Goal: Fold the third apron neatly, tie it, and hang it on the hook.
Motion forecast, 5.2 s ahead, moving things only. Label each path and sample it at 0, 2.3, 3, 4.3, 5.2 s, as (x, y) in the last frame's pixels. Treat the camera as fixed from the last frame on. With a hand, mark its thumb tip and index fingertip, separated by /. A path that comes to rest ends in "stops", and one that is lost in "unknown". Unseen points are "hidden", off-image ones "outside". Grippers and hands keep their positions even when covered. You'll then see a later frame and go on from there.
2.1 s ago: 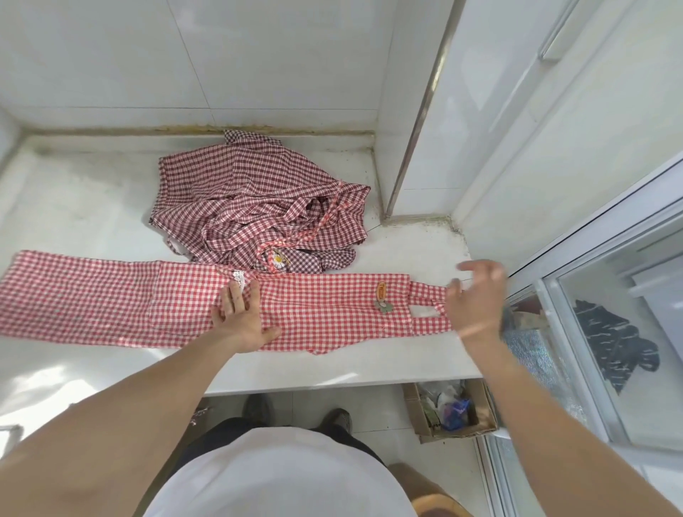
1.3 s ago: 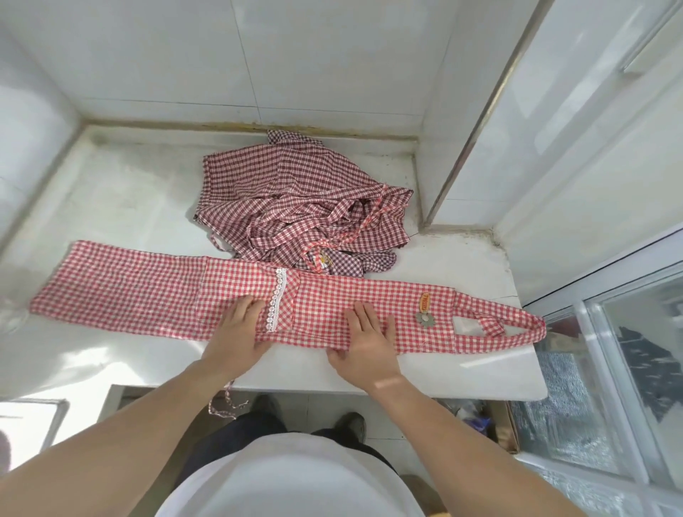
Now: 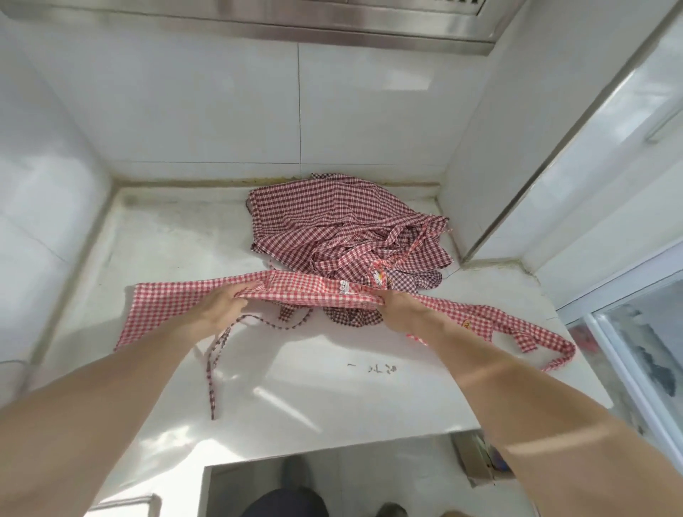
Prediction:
bright red gingham apron: (320, 290) (426, 463) (401, 423) (401, 418) (357, 368)
left hand: (243, 302)/(257, 279) (279, 453)/(248, 460) (285, 410)/(263, 405) (244, 447)/(230, 429) (350, 373)/(324, 335)
right hand: (380, 306)/(372, 298) (587, 423)/(585, 421) (509, 419)/(496, 399) (507, 382)/(519, 386) (433, 329)/(434, 329)

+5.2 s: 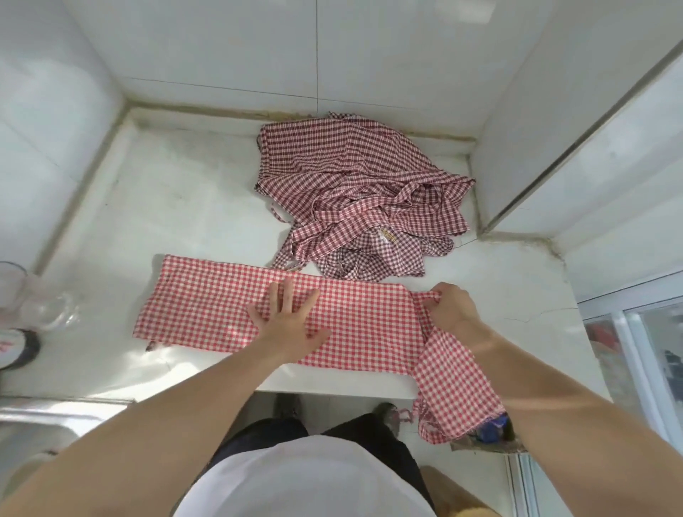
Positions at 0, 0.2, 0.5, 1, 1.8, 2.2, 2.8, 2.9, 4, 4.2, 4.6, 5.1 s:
bright red gingham apron: (341, 323) (330, 323) (321, 322) (347, 325) (358, 323) (368, 326) (357, 338) (352, 336) (342, 339) stops
left hand: (332, 327)/(314, 286) (313, 317)/(294, 284) (383, 331)/(350, 285) (391, 342)/(346, 286) (391, 338)/(345, 284) (390, 339)/(339, 289) (380, 348)/(329, 297) (379, 347)/(329, 296) (376, 351)/(327, 299) (377, 351)/(327, 301) (374, 354)/(324, 303) (371, 357)/(323, 304)
right hand: (430, 298)/(432, 297) (425, 304)/(439, 308) (422, 315)/(438, 322) (512, 353)/(497, 350) (603, 355)/(594, 351) (635, 323)/(607, 316) (625, 313)/(612, 313) (630, 321)/(606, 317) (595, 347)/(585, 333) (574, 330)/(580, 345) (575, 316)/(586, 314) (586, 306)/(576, 307)

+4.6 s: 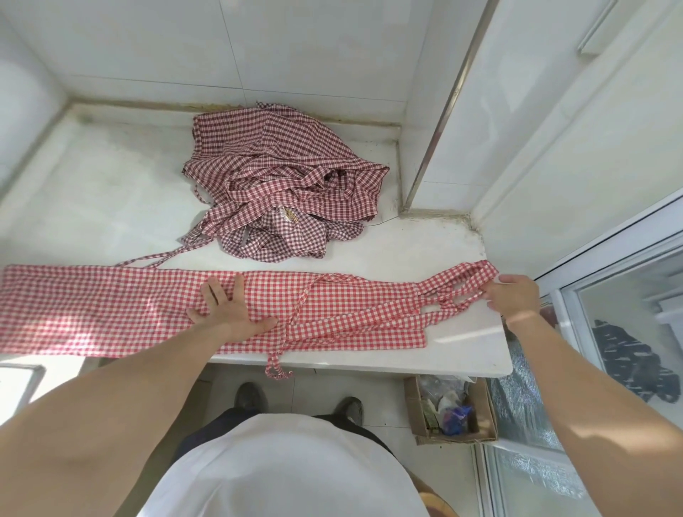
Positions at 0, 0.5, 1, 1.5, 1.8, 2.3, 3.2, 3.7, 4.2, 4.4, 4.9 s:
bright red gingham apron: (243, 309) (244, 308) (246, 309) (248, 309) (249, 309) (245, 312) (256, 300) stops
left hand: (279, 322)/(237, 275) (277, 325)/(235, 277) (277, 325)/(236, 277) (277, 325)/(236, 277) (277, 324)/(236, 277) (268, 303)/(234, 276) (277, 291)/(254, 267) (290, 298)/(262, 273) stops
right hand: (482, 284)/(495, 283) (490, 273)/(480, 274) (460, 254)/(456, 269) (480, 258)/(487, 251) (494, 249)/(493, 250) (484, 270)/(489, 260) (416, 347)/(412, 291) (465, 305)/(464, 304) (490, 291)/(479, 289) (488, 304)/(487, 292) (490, 306)/(485, 286)

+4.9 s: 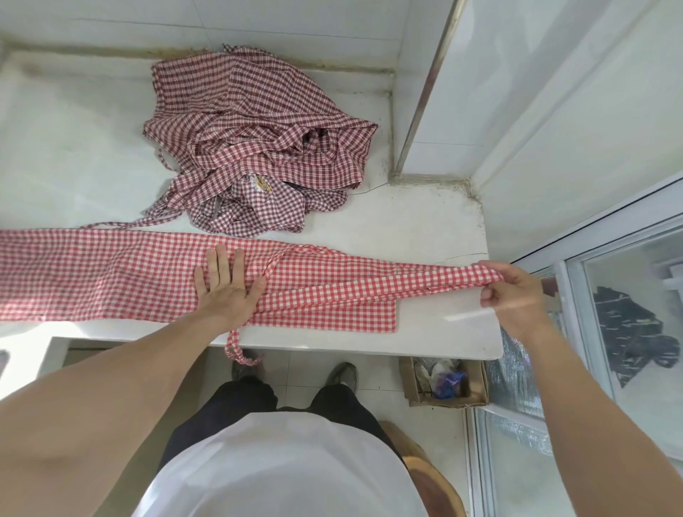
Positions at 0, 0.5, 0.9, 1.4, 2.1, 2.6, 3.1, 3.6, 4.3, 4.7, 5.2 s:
bright red gingham apron: (229, 280) (231, 280) (229, 279) (228, 279) (219, 280) (238, 281) (231, 281) (229, 280) (229, 284) (232, 283) (214, 272)
left hand: (264, 279)/(237, 251) (263, 277)/(240, 247) (271, 278)/(261, 248) (297, 295)/(285, 252) (276, 284)/(277, 253) (157, 276)/(163, 243) (131, 280)/(133, 233) (115, 265)/(120, 241) (65, 281)/(82, 274) (70, 292)/(62, 284) (4, 252)/(31, 256)
right hand: (483, 286)/(479, 265) (478, 291)/(479, 279) (477, 264)/(473, 267) (450, 253)/(454, 235) (348, 278)/(367, 251) (335, 266)/(341, 230) (276, 280)/(306, 227) (274, 278)/(286, 250) (326, 308)/(309, 287) (314, 282)/(308, 273) (237, 261)/(241, 239)

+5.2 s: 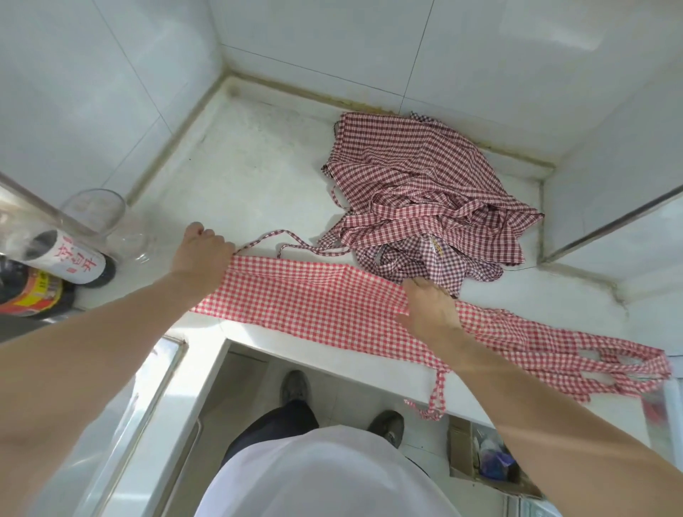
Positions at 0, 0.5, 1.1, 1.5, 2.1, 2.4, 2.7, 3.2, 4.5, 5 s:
bright red gingham apron: (384, 317) (374, 322) (378, 328) (376, 345) (374, 327) (379, 332) (375, 322) (388, 324) (409, 333) (409, 333)
left hand: (214, 254)/(227, 261) (188, 265)/(196, 264) (217, 280)/(198, 293) (207, 300)/(200, 264) (357, 323)/(362, 291) (386, 335)/(383, 302) (381, 326)/(377, 293) (421, 321)/(411, 290) (435, 338)/(422, 305) (434, 338)/(423, 305)
right hand: (401, 310)/(408, 291) (422, 343)/(407, 323) (418, 328)/(402, 314) (428, 376)/(389, 356) (417, 365)/(372, 338) (432, 368)/(411, 345) (481, 365)/(473, 351) (543, 395)/(527, 375) (668, 393)/(672, 376) (665, 415)/(661, 383)

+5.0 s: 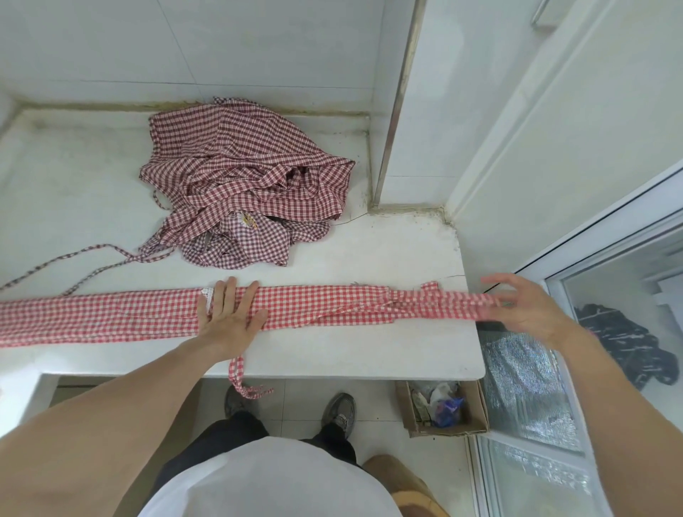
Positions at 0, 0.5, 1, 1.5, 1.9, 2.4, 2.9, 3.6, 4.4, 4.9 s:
left hand: (265, 309)/(253, 280) (264, 310)/(254, 280) (262, 309)/(251, 279) (321, 303)/(322, 261) (381, 327)/(379, 291) (388, 325)/(385, 291) (379, 320)/(370, 286) (335, 286)/(328, 292) (349, 311)/(349, 292) (345, 317)/(351, 299)
right hand: (477, 315)/(476, 287) (485, 299)/(472, 281) (481, 315)/(472, 301) (465, 309)/(464, 296) (471, 308)/(467, 300) (454, 271)/(451, 252) (365, 282)/(363, 261) (370, 316)/(369, 300) (372, 317)/(369, 304) (366, 284)/(370, 282)

